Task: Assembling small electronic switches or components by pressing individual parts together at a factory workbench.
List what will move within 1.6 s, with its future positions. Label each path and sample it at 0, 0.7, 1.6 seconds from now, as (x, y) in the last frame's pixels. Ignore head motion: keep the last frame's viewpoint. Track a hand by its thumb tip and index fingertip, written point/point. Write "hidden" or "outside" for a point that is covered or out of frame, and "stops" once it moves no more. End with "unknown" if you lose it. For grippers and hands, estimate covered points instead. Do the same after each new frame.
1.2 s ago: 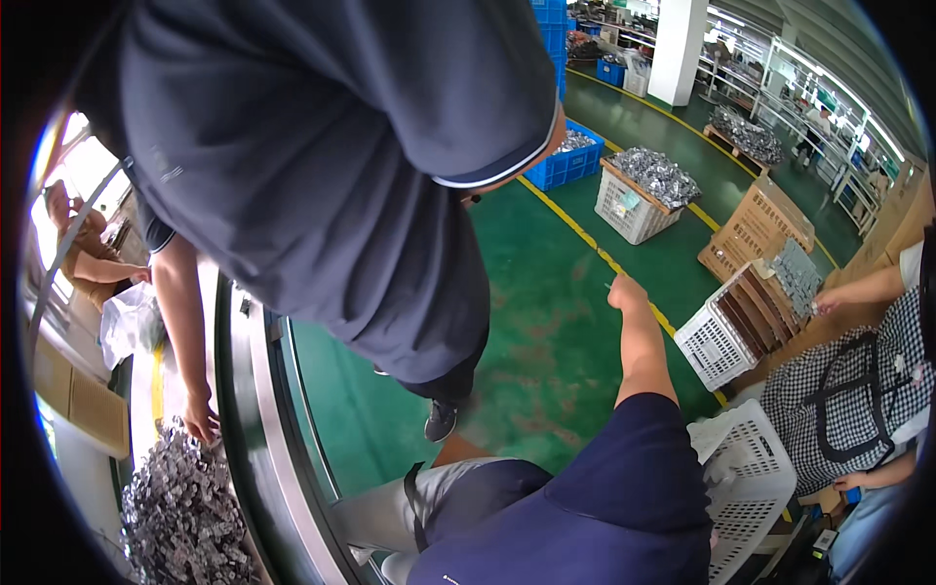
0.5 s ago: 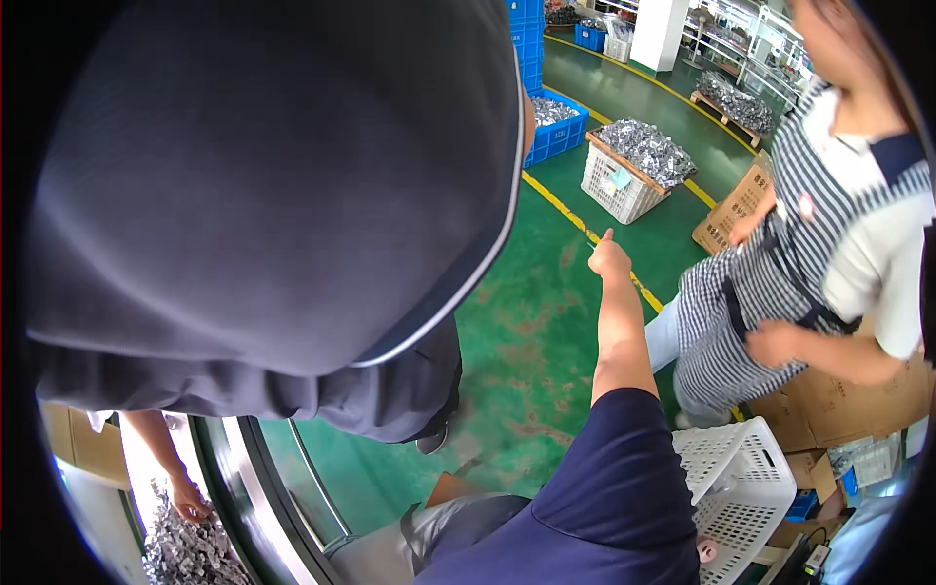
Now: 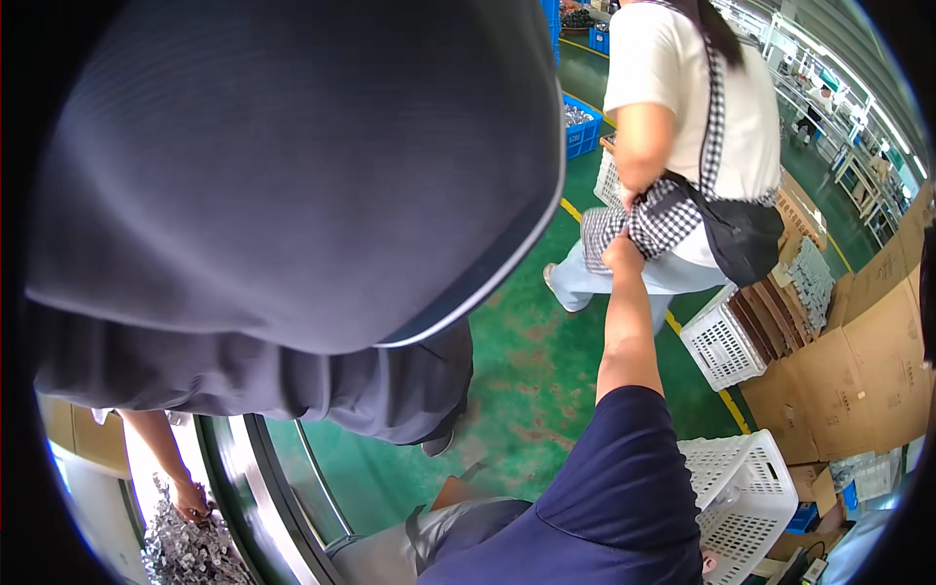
left hand: (244, 479)/(218, 475) (143, 418)/(140, 409) outside
right hand: (615, 251)/(632, 225) (612, 255)/(627, 229) (627, 266)/(644, 241)

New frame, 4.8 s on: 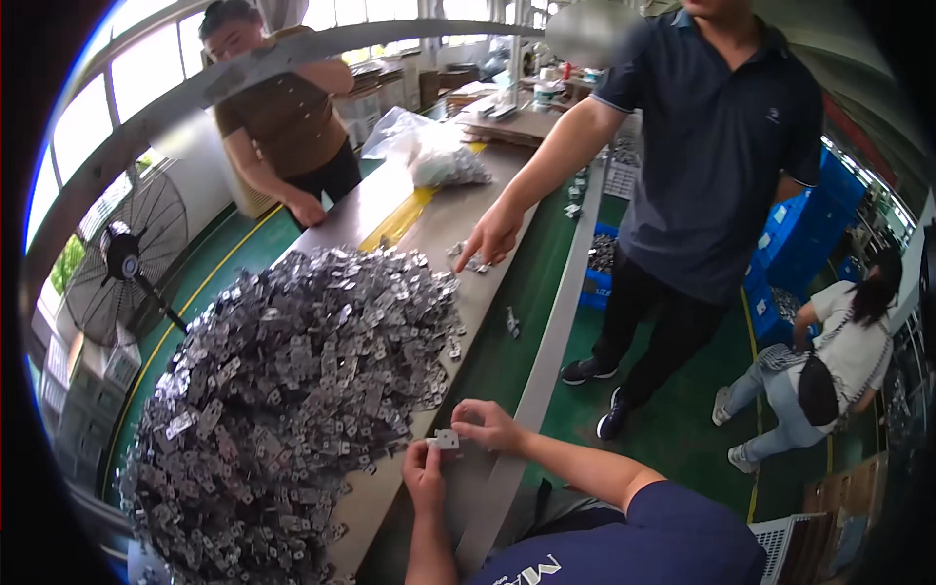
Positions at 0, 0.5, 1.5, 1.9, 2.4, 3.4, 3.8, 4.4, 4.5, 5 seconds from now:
small metal switch assembly: (446, 439) (439, 445) (689, 381) (766, 400) (745, 387) (511, 392) (509, 393) (506, 394) (501, 395) (508, 387)
small black-handled screwdriver: (472, 420) (470, 421) (702, 394) (784, 391) (766, 369) (533, 379) (532, 384) (525, 387) (519, 386) (531, 386)
left hand: (431, 447)/(435, 445) (425, 454)/(428, 448) (434, 458)/(432, 455) (440, 453)/(434, 447) (443, 458)/(437, 450) (461, 463)/(447, 449) (462, 458)/(458, 450) (468, 454)/(463, 444) (471, 453)/(455, 439) (517, 397)/(506, 384)
right hand: (454, 427)/(455, 426) (454, 428)/(461, 432) (689, 370)/(691, 379) (774, 395)/(793, 385) (753, 377)/(758, 371) (519, 374)/(523, 375) (517, 381)/(523, 380) (512, 385)/(519, 382) (507, 386)/(513, 384) (521, 394)/(527, 392)

